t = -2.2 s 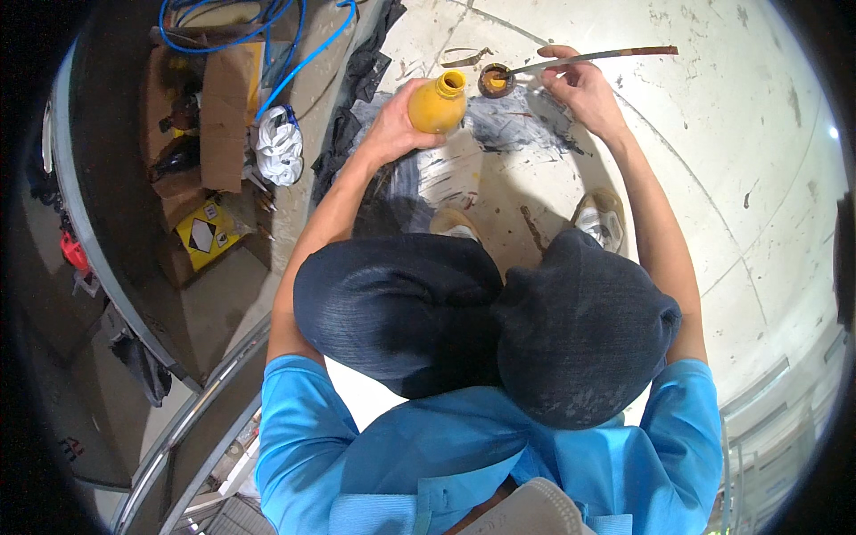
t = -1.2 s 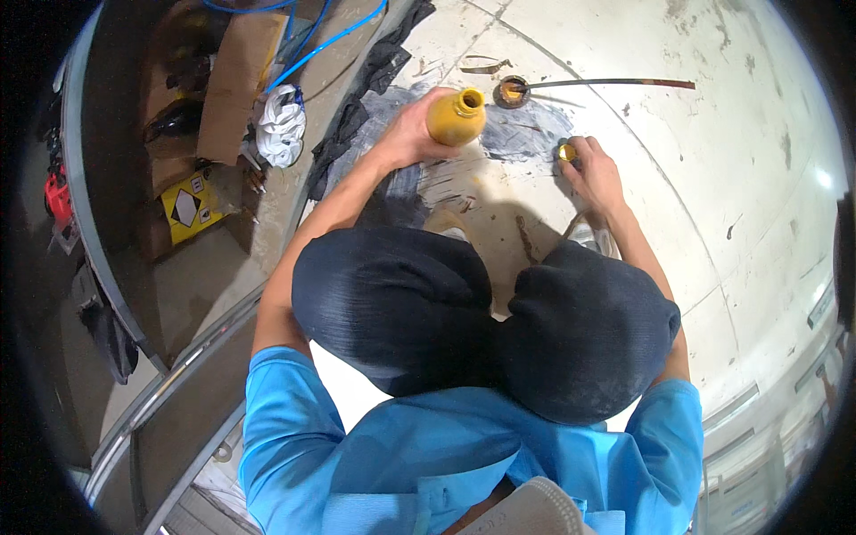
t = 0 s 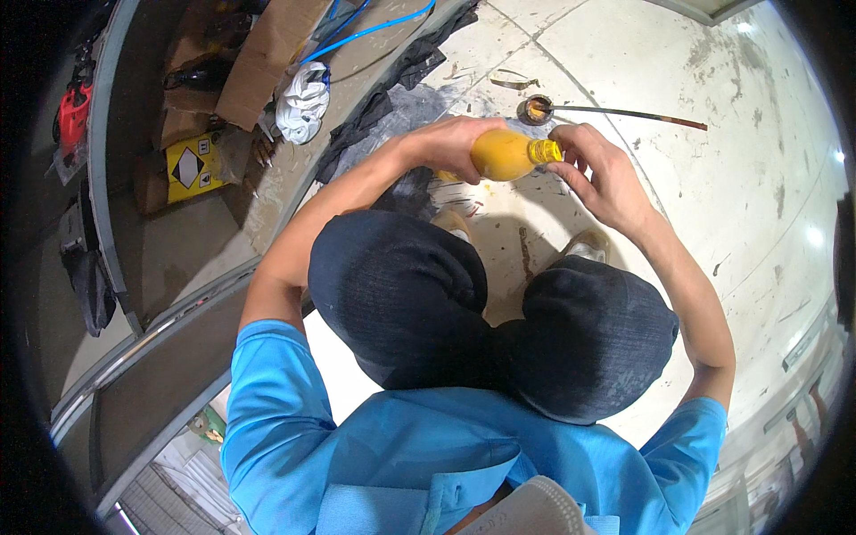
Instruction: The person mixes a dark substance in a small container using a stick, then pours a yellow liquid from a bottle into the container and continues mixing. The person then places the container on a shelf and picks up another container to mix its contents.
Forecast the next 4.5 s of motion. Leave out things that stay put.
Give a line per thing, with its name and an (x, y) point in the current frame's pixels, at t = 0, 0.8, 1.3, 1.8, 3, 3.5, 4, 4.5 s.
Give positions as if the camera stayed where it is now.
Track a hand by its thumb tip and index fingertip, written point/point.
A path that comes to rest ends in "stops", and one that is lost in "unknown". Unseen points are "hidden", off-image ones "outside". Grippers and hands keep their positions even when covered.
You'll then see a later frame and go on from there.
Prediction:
yellow plastic bottle: (503, 154) (470, 168) (466, 152) (445, 126) (192, 77) (210, 86) (220, 89) (220, 89)
yellow bottle cap: (552, 151) (530, 150) (517, 116) (499, 85) (157, 82) (201, 85) (216, 84) (216, 84)
long thin metal stirring stick: (625, 112) (625, 112) (625, 112) (625, 112) (625, 112) (592, 94) (593, 95) (597, 89)
left hand: (474, 182)/(507, 147) (462, 186)/(515, 161) (478, 178)/(501, 136) (471, 155)/(480, 108) (213, 67)/(190, 76) (228, 77)/(213, 89) (497, 129)/(490, 87) (539, 134)/(538, 98)
right hand: (558, 169)/(553, 141) (569, 166)/(543, 145) (530, 109)/(558, 116) (515, 86)/(536, 85) (625, 136)/(646, 116) (568, 101)/(568, 99) (569, 107)/(564, 101) (560, 107)/(556, 103)

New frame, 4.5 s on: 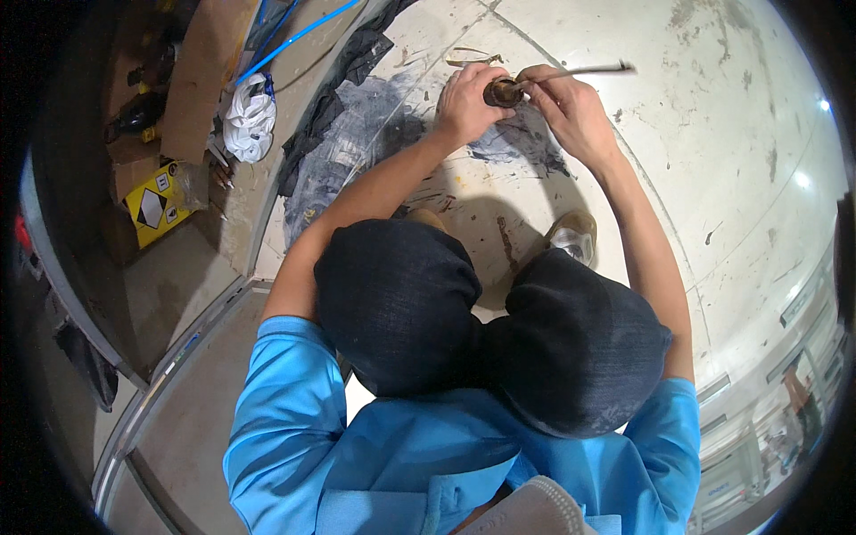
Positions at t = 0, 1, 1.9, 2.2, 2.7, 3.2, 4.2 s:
long thin metal stirring stick: (572, 72) (636, 155) (636, 171) (645, 182) (643, 179) (634, 187) (632, 189)
small brown jar of ochre paste: (503, 92) (494, 114) (497, 118) (496, 120) (496, 122) (495, 124) (499, 131)
left hand: (508, 112)/(503, 73) (497, 133)/(495, 91) (496, 136)/(498, 97) (496, 137)/(498, 97) (495, 139)/(499, 100) (494, 142)/(499, 103) (496, 146)/(503, 110)
right hand: (529, 88)/(524, 83) (564, 123)/(555, 119) (570, 134)/(560, 135) (570, 138)/(559, 137) (570, 141)/(558, 140) (568, 147)/(558, 145) (565, 154)/(557, 152)

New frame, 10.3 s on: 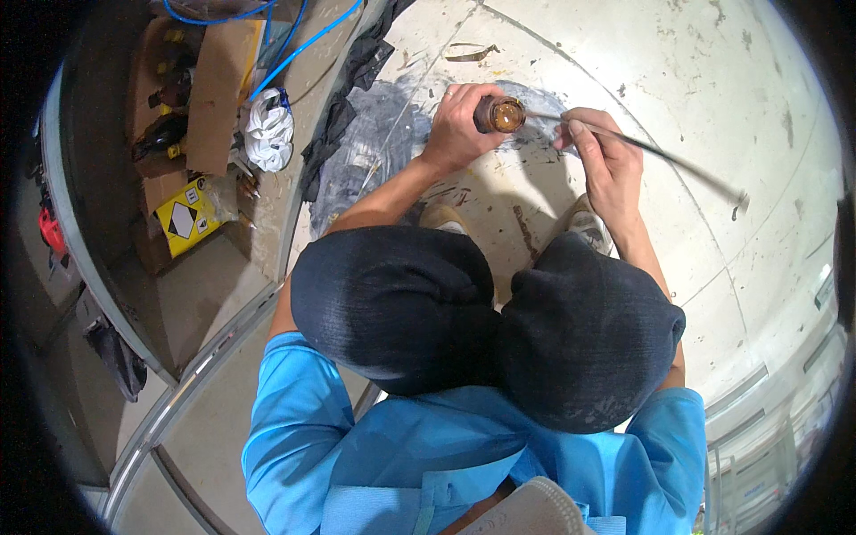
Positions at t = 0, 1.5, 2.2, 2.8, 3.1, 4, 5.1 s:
long thin metal stirring stick: (629, 140) (615, 142) (628, 158) (623, 145) (620, 145) (643, 124) hidden
small brown jar of ochre paste: (500, 115) (501, 120) (495, 111) (499, 115) (498, 112) (459, 63) outside
left hand: (504, 133)/(500, 95) (506, 139)/(503, 103) (505, 130)/(496, 91) (506, 132)/(501, 94) (504, 131)/(498, 93) (466, 86)/(447, 40) unknown
right hand: (573, 125)/(562, 131) (569, 128)/(560, 128) (581, 136)/(571, 128) (568, 133)/(559, 127) (571, 129)/(561, 124) (598, 107)/(584, 84) unknown

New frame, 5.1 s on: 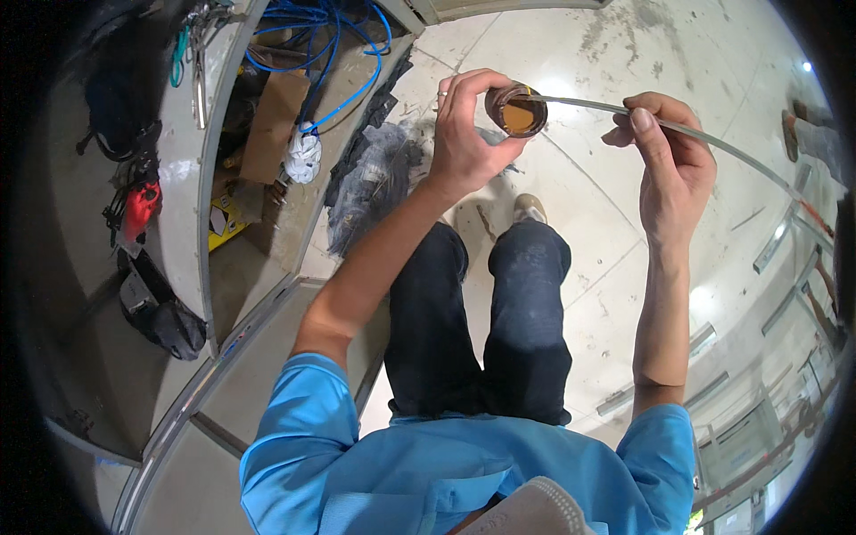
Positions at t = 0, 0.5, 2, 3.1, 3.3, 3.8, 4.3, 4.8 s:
long thin metal stirring stick: (682, 130) hidden hidden outside outside (225, 534) (216, 519) (187, 488)
small brown jar of ochre paste: (516, 110) (576, 393) outside outside outside (268, 530) (244, 510) (211, 486)
left hand: (522, 133)/(506, 83) (584, 329)/(559, 329) outside outside outside (275, 521)/(264, 521) (250, 503)/(243, 502) (217, 480)/(211, 478)

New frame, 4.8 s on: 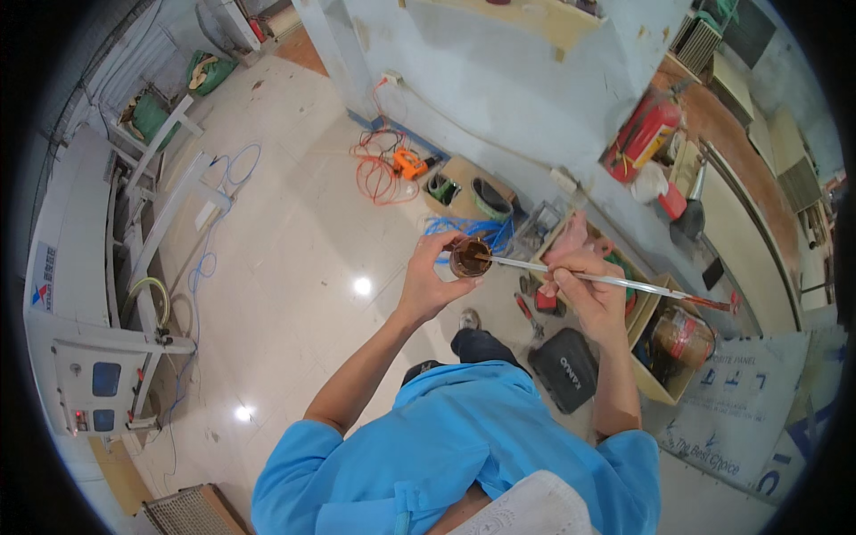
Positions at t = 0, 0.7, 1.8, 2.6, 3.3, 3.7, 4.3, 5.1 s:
long thin metal stirring stick: (605, 280) (536, 40) outside outside outside outside (446, 13) (433, 44)
small brown jar of ochre paste: (468, 258) (426, 53) outside stops
black cup of dark paste: hidden outside outside outside outside outside (407, 7) (412, 23)
left hand: (474, 283)/(460, 235) (434, 78)/(429, 45) outside (464, 6)/outside (478, 7)/outside (440, 11)/outside (409, 28)/(406, 0) (413, 47)/(415, 13)
right hand: (566, 273)/(559, 268) (521, 34)/(517, 40) outside outside outside outside (427, 17)/(423, 8) (417, 36)/(413, 26)

